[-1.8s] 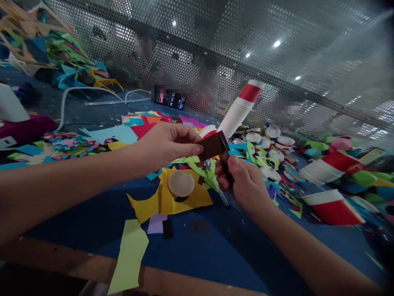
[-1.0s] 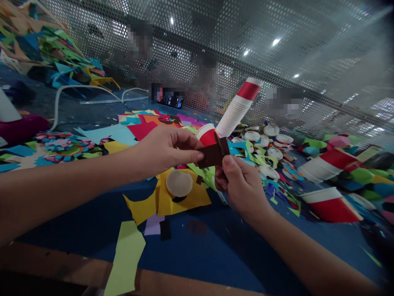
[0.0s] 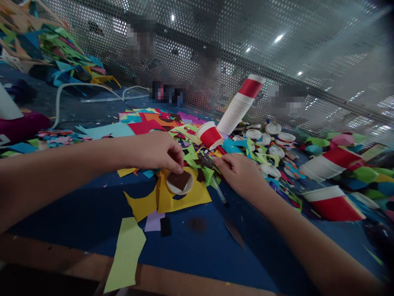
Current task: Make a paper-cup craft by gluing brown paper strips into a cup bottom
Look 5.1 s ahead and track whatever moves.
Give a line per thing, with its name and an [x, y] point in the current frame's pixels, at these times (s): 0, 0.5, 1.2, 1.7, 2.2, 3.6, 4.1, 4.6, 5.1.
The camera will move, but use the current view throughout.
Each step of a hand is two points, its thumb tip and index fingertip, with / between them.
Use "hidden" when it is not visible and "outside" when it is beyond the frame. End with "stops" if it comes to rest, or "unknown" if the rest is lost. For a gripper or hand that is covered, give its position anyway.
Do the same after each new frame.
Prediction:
brown paper piece: [179, 179] [192, 157] [205, 135] [210, 145] [211, 147] [205, 147] [206, 147] [201, 144] [180, 182]
dark thread snips: [211, 162] [211, 160] [220, 164] [224, 164] [223, 162] [223, 167] [222, 165] [235, 160] [220, 151]
left hand: [183, 172]/[178, 170] [190, 152]/[188, 149] [202, 130]/[193, 120] [206, 141]/[202, 128] [204, 141]/[202, 129] [202, 143]/[201, 129] [204, 143]/[201, 131] [199, 140]/[200, 133] [183, 175]/[184, 172]
right hand: [212, 158]/[222, 173] [213, 165]/[220, 172] [220, 150]/[219, 172] [225, 150]/[215, 173] [223, 154]/[216, 175] [222, 152]/[215, 173] [222, 151]/[218, 173] [237, 139]/[225, 158] [219, 148]/[221, 168]

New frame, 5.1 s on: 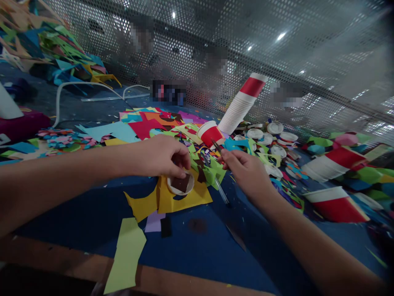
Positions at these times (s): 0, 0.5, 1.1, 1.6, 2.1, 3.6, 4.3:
dark thread snips: [221, 151] hidden hidden hidden hidden hidden [223, 171]
white paper cup bottom: [180, 184] [181, 181] [180, 178] [182, 179] [181, 181] [185, 181] [186, 172]
left hand: [184, 175]/[185, 172] [177, 190]/[195, 162] [175, 189]/[188, 173] [177, 190]/[198, 150] [174, 192]/[199, 157] [185, 190]/[185, 176] [190, 167]/[189, 164]
right hand: [220, 148]/[222, 168] [208, 190]/[190, 180] [187, 206]/[187, 191] [192, 203]/[190, 190] [193, 210]/[187, 194] [214, 190]/[212, 193] [205, 228]/[200, 224]

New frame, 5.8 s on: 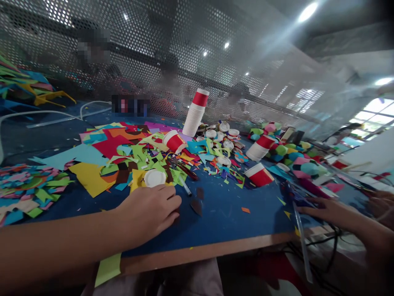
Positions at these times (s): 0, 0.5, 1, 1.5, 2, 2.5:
blue hot glue gun: [297, 196] [298, 191] [272, 195] [231, 201] [231, 206] [228, 206]
left hand: [173, 210]/[170, 212] [170, 209]/[169, 213] [164, 251]/[173, 224] [165, 255]/[174, 219] [163, 259]/[177, 223] [163, 260]/[177, 223]
right hand: [297, 200]/[308, 205] [307, 196]/[302, 195] unknown

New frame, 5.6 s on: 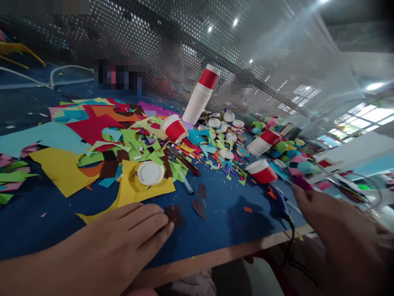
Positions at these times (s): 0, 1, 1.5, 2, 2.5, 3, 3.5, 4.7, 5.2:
brown paper piece: [175, 216] [172, 219] [175, 218] [175, 214] [177, 211] [178, 208] [179, 208] [176, 212] [174, 213]
small brown paper strip: [202, 191] [177, 211] [177, 209] [177, 207] [178, 205] stops
left hand: [157, 286]/[173, 232] [165, 288]/[171, 236] [164, 288]/[168, 237] [165, 283]/[169, 235] [170, 291]/[170, 236] [166, 276]/[172, 236] [162, 274]/[171, 236] [157, 259]/[171, 238] [161, 247]/[172, 236]
right hand: [280, 185]/[290, 197] [180, 206]/[184, 200] [177, 203]/[178, 200] [180, 201]/[178, 196] [181, 199]/[177, 195] [180, 198]/[176, 195] [181, 198]/[177, 195] [190, 198]/[184, 192] [194, 225]/[178, 211]

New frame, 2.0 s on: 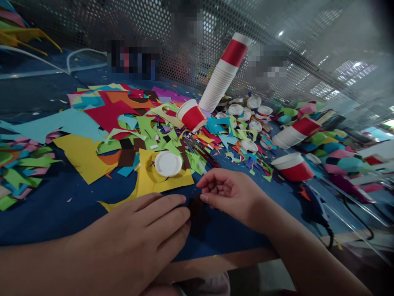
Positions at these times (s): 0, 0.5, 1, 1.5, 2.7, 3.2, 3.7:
left hand: [189, 287]/[189, 231] [194, 295]/[190, 232] [189, 276]/[192, 232] [183, 272]/[191, 232] [177, 254]/[190, 234] [182, 245]/[192, 232] [182, 240]/[192, 228]
right hand: [200, 195]/[198, 190] [200, 194]/[196, 188] [200, 192]/[195, 188] [200, 192]/[196, 188] [212, 194]/[205, 186] [215, 222]/[198, 206] [215, 221]/[197, 210]

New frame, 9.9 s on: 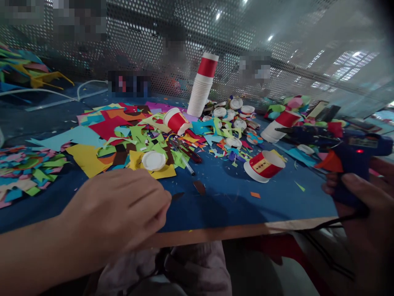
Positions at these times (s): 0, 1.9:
blue hot glue gun: [348, 152] [285, 150]
left hand: [162, 200]/[164, 206] [167, 195]/[173, 194]
right hand: [329, 175]/[357, 157] [272, 176]/[275, 159]

